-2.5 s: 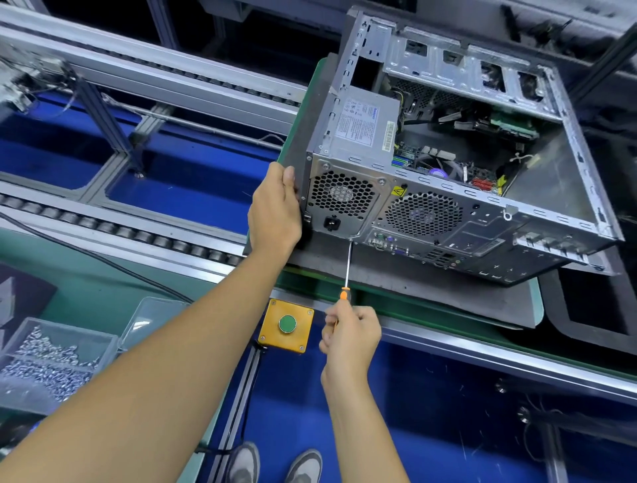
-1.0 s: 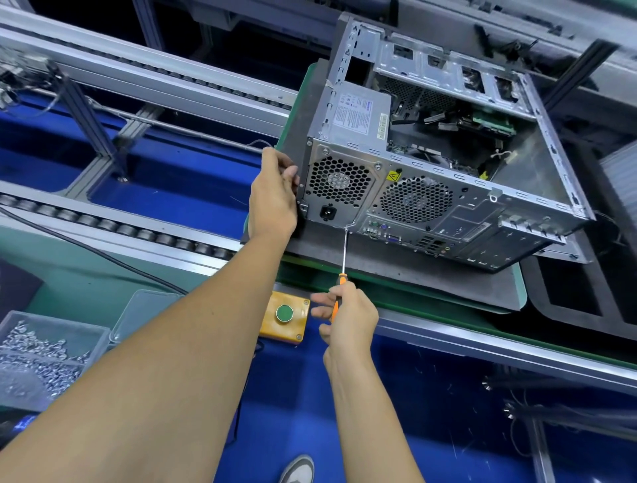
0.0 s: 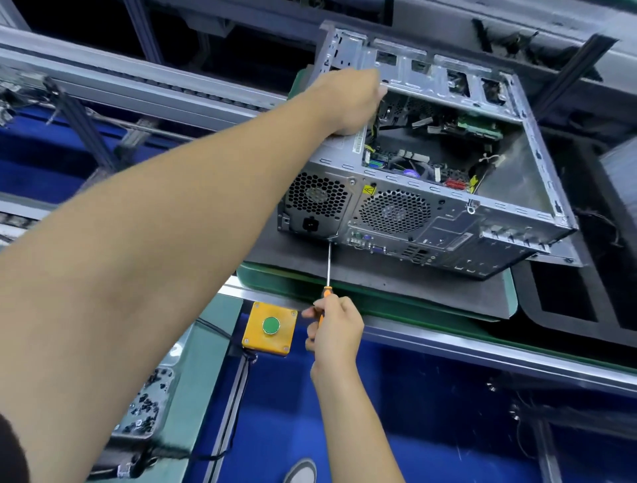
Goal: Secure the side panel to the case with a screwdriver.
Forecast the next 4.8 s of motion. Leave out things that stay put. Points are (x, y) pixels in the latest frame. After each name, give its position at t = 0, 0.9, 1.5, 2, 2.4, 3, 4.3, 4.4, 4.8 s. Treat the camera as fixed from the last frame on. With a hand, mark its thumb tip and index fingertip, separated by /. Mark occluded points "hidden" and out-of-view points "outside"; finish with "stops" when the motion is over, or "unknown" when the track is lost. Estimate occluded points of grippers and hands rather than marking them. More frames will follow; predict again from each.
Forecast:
orange and black screwdriver: (327, 291) (321, 289) (325, 291) (327, 292) (328, 298) (326, 303) (301, 303) (299, 303) (290, 290)
small silver screw: (330, 241) (330, 241) (329, 242) (329, 243) (325, 248) (320, 251) hidden hidden hidden
left hand: (378, 85)/(362, 97) (380, 83)/(363, 94) (383, 77)/(372, 86) (384, 75)/(373, 81) (386, 35)/(379, 36) (265, 207)/(261, 205) (277, 227)/(295, 249) (282, 233)/(295, 252) (286, 228)/(296, 240)
right hand: (320, 307)/(322, 314) (314, 298)/(307, 304) (320, 304)/(305, 305) (311, 312)/(315, 309) (318, 320)/(324, 323) (319, 322)/(322, 327) (298, 332)/(304, 333) (296, 332)/(304, 333) (283, 308)/(287, 316)

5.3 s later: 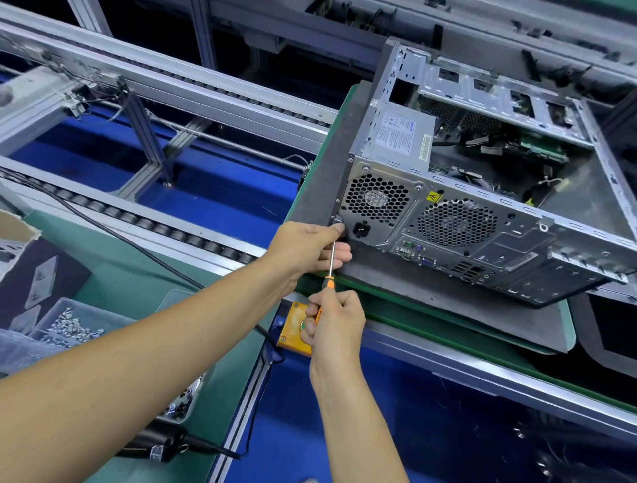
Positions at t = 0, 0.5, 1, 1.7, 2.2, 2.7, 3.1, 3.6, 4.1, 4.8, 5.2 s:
orange and black screwdriver: (329, 281) (328, 275) (325, 274) (313, 270) (320, 271) (320, 268) stops
left hand: (344, 226)/(342, 238) (342, 219)/(345, 238) (330, 254)/(339, 264) (323, 254)/(327, 268) (330, 247)/(328, 266) (317, 254)/(335, 261) (322, 246)/(326, 257) (330, 249)/(323, 256) (319, 245)/(335, 253) (334, 238)/(330, 250) (324, 229)/(331, 240)
right hand: (318, 298)/(323, 302) (317, 291)/(320, 296) (312, 287)/(304, 287) (394, 205)/(439, 183) (390, 118)/(387, 117) (391, 113)/(389, 114) stops

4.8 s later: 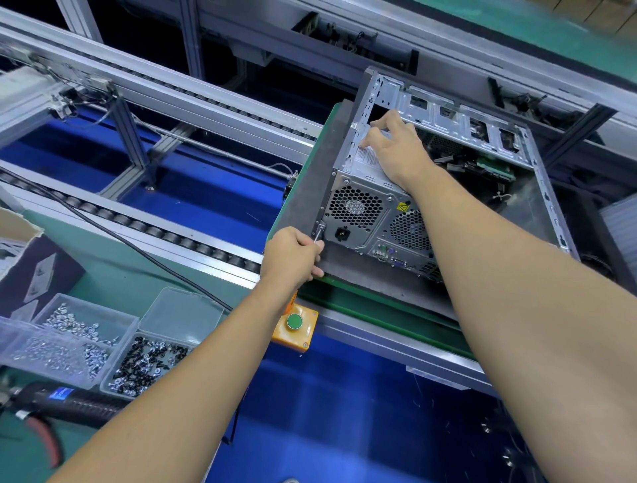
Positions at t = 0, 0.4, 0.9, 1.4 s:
right hand: (371, 137)/(367, 137) (370, 135)/(366, 135) (368, 135)/(367, 135) (333, 259)/(351, 255)

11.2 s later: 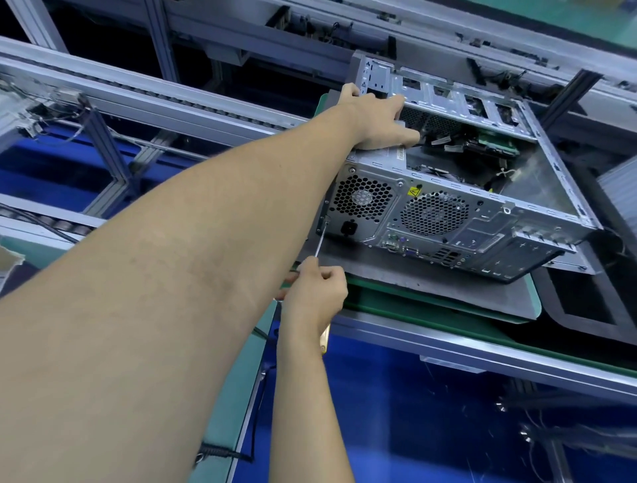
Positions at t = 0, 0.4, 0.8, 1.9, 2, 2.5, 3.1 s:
orange and black screwdriver: hidden hidden (308, 276) (324, 291) (328, 292) (341, 296) (361, 301)

